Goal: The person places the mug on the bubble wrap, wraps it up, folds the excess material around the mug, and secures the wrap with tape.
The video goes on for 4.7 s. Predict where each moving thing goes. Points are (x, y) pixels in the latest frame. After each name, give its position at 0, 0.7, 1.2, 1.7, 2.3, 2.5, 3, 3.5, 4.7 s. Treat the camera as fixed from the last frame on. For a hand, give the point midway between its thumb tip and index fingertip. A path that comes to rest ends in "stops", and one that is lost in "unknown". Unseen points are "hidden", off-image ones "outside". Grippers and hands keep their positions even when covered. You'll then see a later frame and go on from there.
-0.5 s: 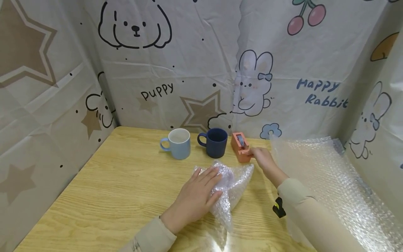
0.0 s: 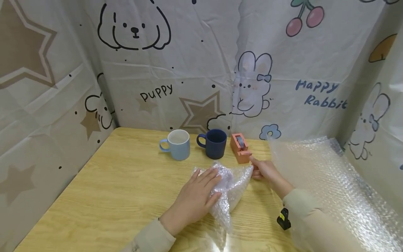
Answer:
right hand: (243, 161) (243, 165) (242, 164) (242, 165) (242, 166) (241, 166) (245, 164) (238, 146) (223, 164)

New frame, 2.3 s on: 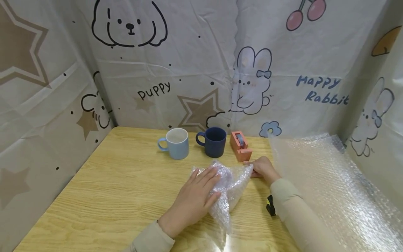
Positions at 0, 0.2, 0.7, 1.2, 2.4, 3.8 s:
right hand: (241, 164) (241, 164) (245, 163) (237, 145) (222, 164) (225, 161)

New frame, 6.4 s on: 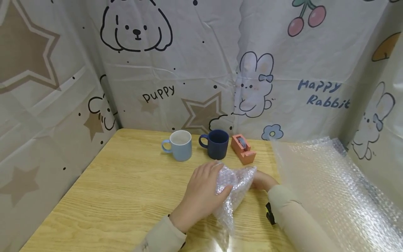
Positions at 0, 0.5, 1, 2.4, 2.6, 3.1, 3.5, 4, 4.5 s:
bubble-wrapped mug: (227, 190) (227, 190) (221, 189) (136, 149) (135, 145) (130, 144) (130, 144) (126, 144) (126, 144)
left hand: (222, 174) (226, 177) (219, 176) (138, 138) (135, 134) (132, 135) (132, 134) (146, 153) (146, 183)

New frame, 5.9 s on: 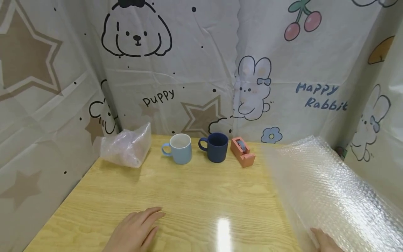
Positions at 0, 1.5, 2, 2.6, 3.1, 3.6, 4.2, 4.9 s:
bubble wrap sheet: hidden hidden hidden (196, 210) (208, 206) (211, 206) (215, 205) (215, 205)
left hand: (160, 215) (147, 231) outside outside outside (160, 232) (169, 208) (179, 151)

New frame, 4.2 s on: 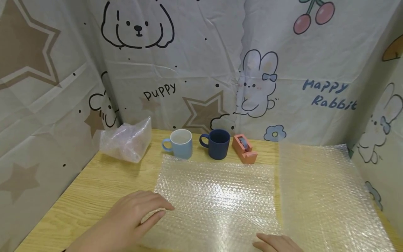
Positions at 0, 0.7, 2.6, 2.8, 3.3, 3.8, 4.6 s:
light blue mug: (181, 144) (181, 144) (189, 133) (194, 137) (210, 169) (218, 191) (216, 195)
left hand: (167, 208) (178, 149) (188, 130) (193, 134) (210, 163) (217, 183) (211, 185)

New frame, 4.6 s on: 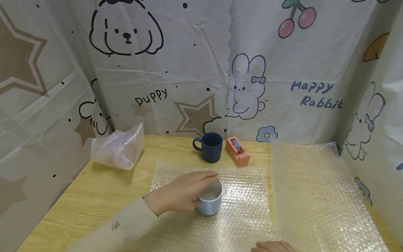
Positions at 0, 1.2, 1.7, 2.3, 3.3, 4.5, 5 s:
bubble wrap sheet: (207, 210) (207, 210) (207, 210) (207, 209) (195, 211) (189, 211) (186, 211)
left hand: (204, 189) (158, 205) (155, 210) (152, 214) (156, 221) (153, 168) (160, 175)
right hand: outside (253, 200) (253, 169) (247, 169) (212, 184) (212, 204) (212, 203)

